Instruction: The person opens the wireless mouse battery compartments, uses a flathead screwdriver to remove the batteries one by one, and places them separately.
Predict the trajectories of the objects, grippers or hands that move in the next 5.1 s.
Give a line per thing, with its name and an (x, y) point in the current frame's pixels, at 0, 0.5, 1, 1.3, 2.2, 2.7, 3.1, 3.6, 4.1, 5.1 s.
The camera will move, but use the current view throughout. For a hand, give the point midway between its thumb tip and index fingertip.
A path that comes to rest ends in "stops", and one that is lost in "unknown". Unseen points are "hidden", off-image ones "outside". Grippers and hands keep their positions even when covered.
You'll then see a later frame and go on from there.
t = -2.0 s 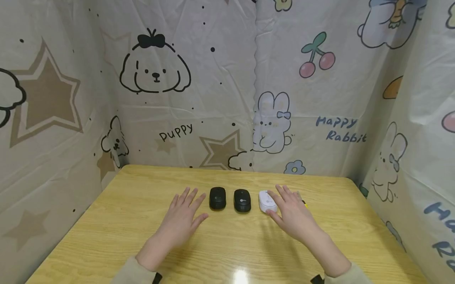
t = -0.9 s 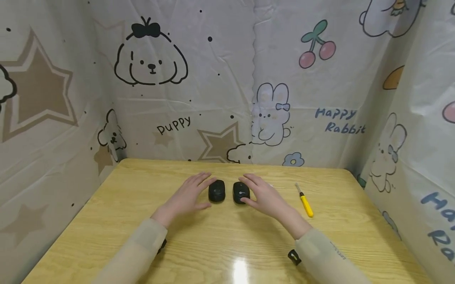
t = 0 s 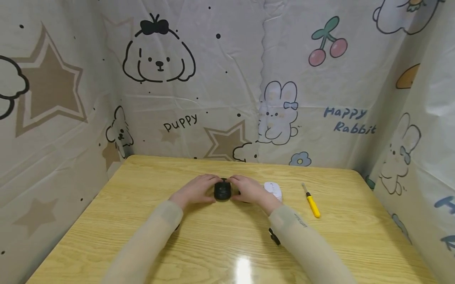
black wireless mouse: (223, 190) (223, 189) (223, 186) (225, 183) (239, 181) (244, 194) (246, 202) (253, 200) (250, 206) (248, 214)
black battery cover: hidden hidden hidden hidden hidden hidden hidden (267, 199) (264, 207) (263, 216)
left hand: (220, 189) (219, 190) (219, 186) (219, 184) (231, 178) (237, 187) (239, 191) (238, 197) (241, 199) (240, 206)
right hand: (228, 188) (227, 189) (227, 183) (229, 181) (245, 179) (249, 188) (252, 196) (261, 197) (257, 203) (249, 209)

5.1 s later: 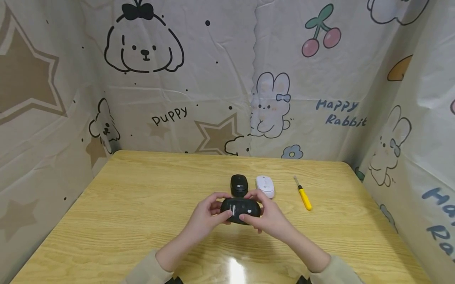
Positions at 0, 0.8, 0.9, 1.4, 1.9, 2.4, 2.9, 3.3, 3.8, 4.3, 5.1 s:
black wireless mouse: (240, 211) (241, 211) (240, 211) (236, 208) (229, 208) stops
black battery cover: (256, 212) (257, 212) (257, 212) (260, 208) (265, 206) (270, 206) (270, 211) (267, 211) stops
blue battery: hidden hidden hidden (240, 215) (235, 213) stops
left hand: (232, 203) (231, 203) (231, 203) (226, 201) (220, 200) (216, 197) (216, 197) stops
right hand: (241, 205) (242, 205) (242, 205) (248, 204) (257, 201) (265, 200) (265, 204) (263, 204) (261, 203) (264, 201) (290, 190)

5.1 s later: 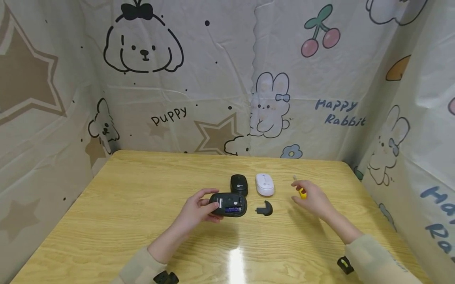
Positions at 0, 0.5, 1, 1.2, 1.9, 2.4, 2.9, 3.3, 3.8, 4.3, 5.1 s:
yellow-handled screwdriver: (302, 192) (302, 192) (302, 192) (302, 192) (302, 190) (297, 188) (295, 187) (288, 188) (277, 194) (272, 198) (267, 198)
blue battery: (234, 210) (232, 210) (232, 209) (230, 207) (230, 210) (231, 207) (231, 205) (233, 202) (233, 200) (232, 202) (236, 201)
right hand: (290, 190) (298, 191) (298, 190) (300, 189) (299, 189) (295, 187) (292, 186) (286, 189) (276, 195) (271, 196) (267, 196)

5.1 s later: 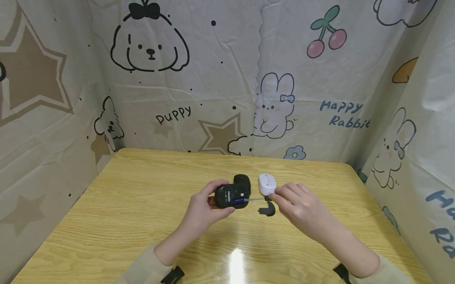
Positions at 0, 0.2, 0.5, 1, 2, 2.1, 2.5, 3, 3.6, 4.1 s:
black wireless mouse: (231, 196) (232, 195) (232, 191) (231, 187) (233, 183) (233, 183) (234, 185) (231, 181) (233, 183) (235, 185)
yellow-handled screwdriver: (271, 198) (270, 196) (273, 193) (274, 188) (271, 186) stops
blue battery: (240, 201) (240, 199) (240, 196) (238, 191) (239, 189) (239, 189) (238, 188) (238, 188) (240, 189) (240, 191)
left hand: (231, 195) (232, 193) (232, 190) (231, 186) (233, 183) (234, 183) (235, 185) (233, 181) (234, 182) (235, 184)
right hand: (271, 196) (271, 195) (272, 193) (274, 189) (269, 188) stops

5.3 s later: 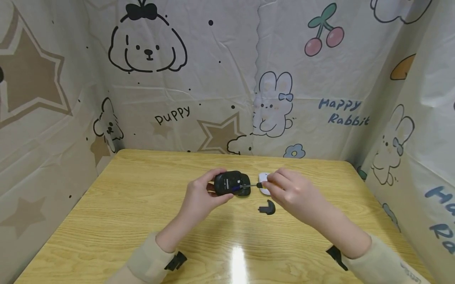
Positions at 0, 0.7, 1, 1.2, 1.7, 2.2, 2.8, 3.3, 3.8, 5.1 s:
yellow-handled screwdriver: (262, 185) (260, 186) (263, 186) (266, 187) (272, 190) stops
left hand: (230, 182) (232, 183) (231, 183) (230, 185) (228, 188) (223, 185) stops
right hand: (264, 184) (262, 184) (264, 186) (267, 187) (271, 190) (270, 192) (267, 190) (270, 188) stops

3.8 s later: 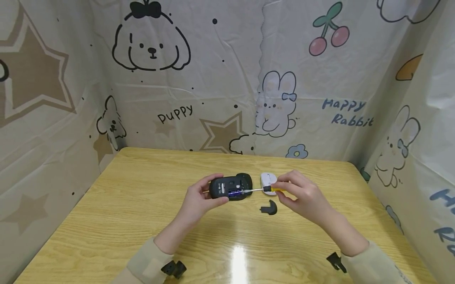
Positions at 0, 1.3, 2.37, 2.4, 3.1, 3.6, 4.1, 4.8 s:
yellow-handled screwdriver: (274, 189) (274, 189) (273, 192) (273, 192) (272, 192) (273, 190) (283, 188) (301, 186)
right hand: (273, 189) (273, 189) (271, 191) (271, 192) (270, 193) (271, 191) (280, 188) (299, 186)

